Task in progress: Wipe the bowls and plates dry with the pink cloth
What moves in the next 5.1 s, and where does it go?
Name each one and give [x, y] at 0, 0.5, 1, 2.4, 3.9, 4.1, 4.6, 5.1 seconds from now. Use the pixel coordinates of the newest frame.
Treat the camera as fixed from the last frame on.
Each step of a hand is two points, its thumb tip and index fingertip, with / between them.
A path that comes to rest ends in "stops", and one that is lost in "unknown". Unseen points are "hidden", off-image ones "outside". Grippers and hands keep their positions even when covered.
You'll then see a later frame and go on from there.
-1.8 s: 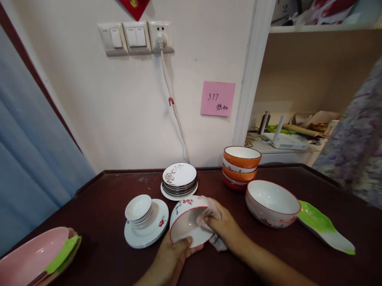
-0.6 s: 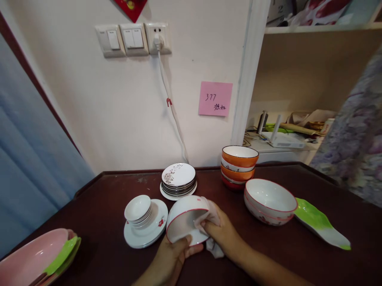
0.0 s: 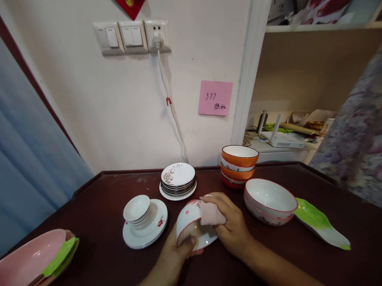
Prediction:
white bowl with red rim: [196, 225] [191, 220] [196, 225] [198, 228] [196, 235] [192, 227] [197, 237] [198, 241]
pink cloth: [211, 214] [213, 226] [213, 209] [214, 204] [198, 236] [192, 216] [196, 235] [202, 256]
left hand: [195, 236]/[194, 218] [193, 234]/[193, 213] [196, 241]/[193, 213] [189, 244]/[186, 205] [179, 222]/[198, 218] [176, 218]/[195, 213] [178, 220]/[197, 219] [181, 226]/[198, 218]
right hand: [217, 219]/[204, 199] [201, 214]/[197, 204] [214, 218]/[202, 200] [205, 208]/[203, 203] [199, 253]/[182, 231] [195, 244]/[181, 228] [193, 243]/[188, 243] [196, 252]/[190, 254]

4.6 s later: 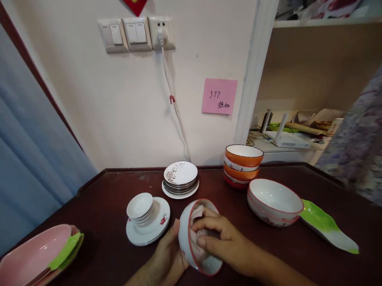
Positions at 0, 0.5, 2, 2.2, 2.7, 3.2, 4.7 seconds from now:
white bowl with red rim: [200, 236] [201, 240] [196, 228] [199, 233] [202, 239] [201, 237] [198, 231]
pink cloth: [199, 234] [205, 255] [202, 223] [210, 247] [212, 256] [210, 253] [205, 240]
left hand: [181, 219]/[200, 218] [184, 225]/[201, 217] [183, 222]/[196, 210] [184, 224]/[198, 211] [187, 229]/[197, 210] [186, 227]/[198, 213] [183, 222]/[198, 213]
right hand: [197, 242]/[191, 242] [199, 251]/[193, 253] [203, 243]/[197, 242] [202, 248]/[198, 248] [203, 255]/[197, 261] [203, 254]/[199, 258] [205, 244]/[200, 248]

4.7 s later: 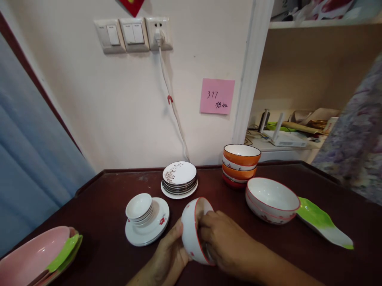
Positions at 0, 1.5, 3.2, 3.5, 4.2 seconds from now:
white bowl with red rim: [198, 230] [195, 211] [271, 185] stops
pink cloth: [204, 238] [220, 232] hidden hidden [311, 219]
right hand: [204, 242]/[200, 246] [223, 239]/[218, 234] [295, 198]/[289, 198] [295, 202]/[290, 201] [296, 206]/[283, 192]

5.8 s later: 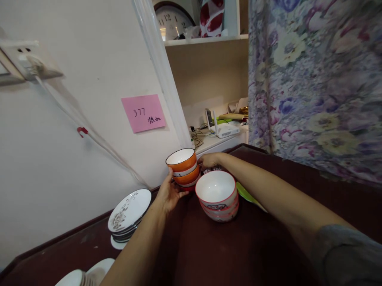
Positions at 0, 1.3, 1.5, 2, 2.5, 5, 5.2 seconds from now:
pink cloth: hidden [263, 215] [263, 215] [263, 215] [263, 215] [147, 251] [146, 241]
white plate with brown floral pattern: [130, 210] [130, 210] [130, 210] [130, 210] [130, 210] [127, 222] [126, 221]
right hand: [196, 171]/[196, 169] [227, 184]/[220, 180] [227, 184]/[216, 184] [231, 186]/[224, 178] [239, 280]/[221, 244] [133, 239]/[135, 237] [132, 227]/[136, 225]

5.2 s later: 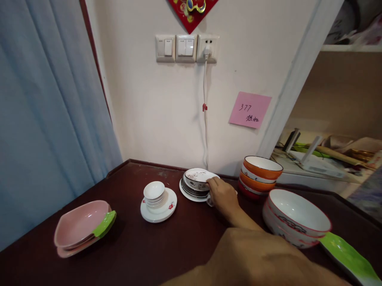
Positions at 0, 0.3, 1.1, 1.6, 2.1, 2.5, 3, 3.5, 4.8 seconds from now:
pink cloth: [211, 200] [218, 194] [240, 255] [224, 206] [209, 223] [226, 206] [229, 207] [215, 223] [224, 265]
white plate with brown floral pattern: [201, 177] [206, 176] [217, 197] [220, 229] [222, 224] [220, 225] [222, 224] [225, 229] [226, 227]
left hand: outside/[296, 273] [216, 187]/[217, 186] [199, 184]/[211, 180] [210, 201]/[221, 198] [207, 202]/[224, 214] [206, 202]/[221, 201] [207, 202]/[223, 202] [209, 204]/[226, 213] [209, 204]/[227, 211]
right hand: [208, 184]/[207, 185] [219, 178]/[217, 178] [225, 229]/[221, 222] [229, 209]/[225, 201] [214, 252]/[202, 221] [230, 221]/[221, 203] [232, 217]/[223, 208] [215, 238]/[205, 224] [220, 260]/[211, 251]

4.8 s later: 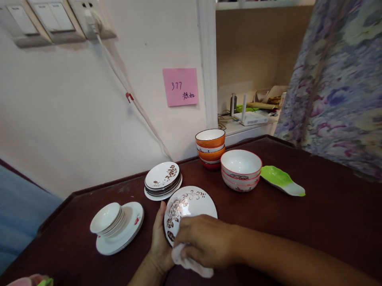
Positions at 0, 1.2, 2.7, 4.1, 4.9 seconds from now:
pink cloth: [190, 259] [232, 214] [204, 192] [206, 190] [209, 195]
white plate with brown floral pattern: [190, 216] [188, 220] [179, 197] [180, 193] [183, 198]
left hand: [169, 204]/[187, 200] [169, 204]/[183, 198] [181, 205]/[178, 195] [183, 205]/[183, 200] [184, 208]/[186, 200]
right hand: [186, 256]/[178, 252] [206, 231]/[203, 228] [203, 183]/[200, 180] [200, 181]/[198, 178] [198, 184]/[197, 183]

